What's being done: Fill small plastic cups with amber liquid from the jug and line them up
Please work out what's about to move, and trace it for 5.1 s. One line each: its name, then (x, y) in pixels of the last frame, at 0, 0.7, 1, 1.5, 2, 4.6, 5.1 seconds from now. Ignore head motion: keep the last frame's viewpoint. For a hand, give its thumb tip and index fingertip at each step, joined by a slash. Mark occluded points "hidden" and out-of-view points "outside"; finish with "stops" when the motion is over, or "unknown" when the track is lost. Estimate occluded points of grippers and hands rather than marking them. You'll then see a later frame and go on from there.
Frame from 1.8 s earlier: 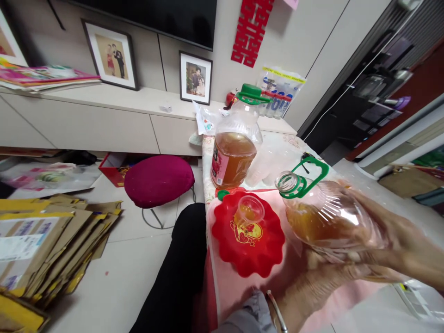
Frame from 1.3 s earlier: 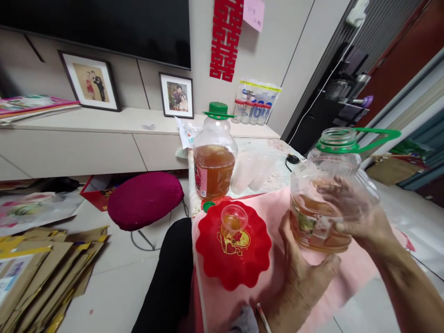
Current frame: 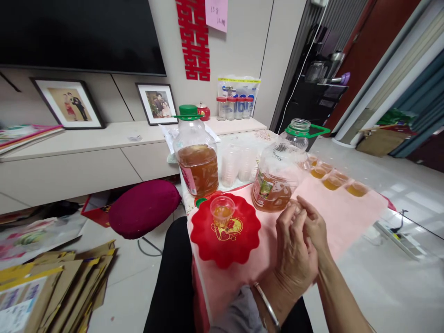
small clear plastic cup: (223, 213) (221, 213) (218, 210) (218, 210) (254, 236) (353, 194) (354, 195)
left hand: (302, 242)/(304, 210) (229, 217)/(205, 192) (234, 214)/(201, 189) (234, 213)/(202, 188) (272, 246)/(240, 205) unknown
right hand: (298, 203)/(296, 195) (295, 208)/(290, 206) (291, 208)/(287, 206) (285, 210)/(282, 209) (293, 235)/(287, 243) (377, 187)/(367, 187) (370, 199)/(360, 198)

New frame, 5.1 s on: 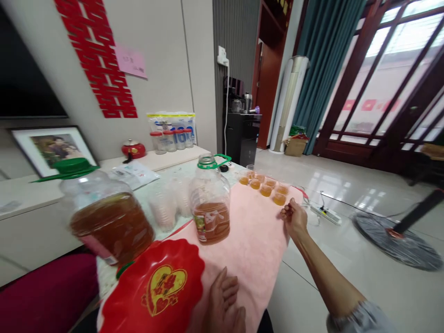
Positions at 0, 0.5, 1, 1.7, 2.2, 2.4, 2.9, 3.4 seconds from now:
small clear plastic cup: hidden hidden hidden hidden (173, 178) (159, 216) (159, 269) (160, 267)
right hand: (289, 197)/(285, 198) (258, 210)/(256, 214) (256, 211)/(256, 217) (255, 212)/(255, 219) (255, 212)/(255, 217) (256, 211)/(255, 213) (256, 210)/(255, 212) (257, 212)/(256, 216)

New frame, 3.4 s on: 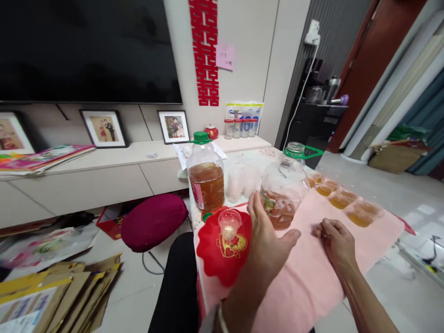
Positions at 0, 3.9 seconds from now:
open clear jug with green handle: (284, 189) (280, 219)
left hand: (291, 235)/(255, 195) (305, 227)/(294, 202)
right hand: (323, 219)/(320, 223) (305, 239)/(297, 196)

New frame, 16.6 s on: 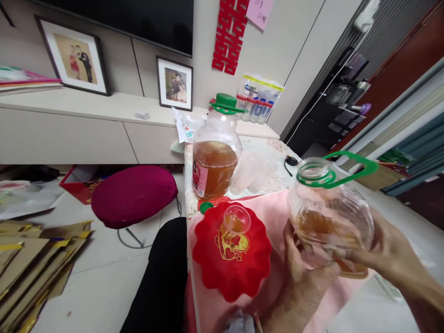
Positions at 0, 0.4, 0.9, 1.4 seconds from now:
open clear jug with green handle: (327, 220) (329, 197) (299, 189) (297, 191)
left hand: (327, 246)/(311, 225) (307, 258)/(296, 222) (313, 270)/(328, 240) (329, 298)/(359, 278)
right hand: (333, 244)/(338, 196) (319, 219)/(331, 191) (298, 202)/(305, 186) (310, 221)/(323, 204)

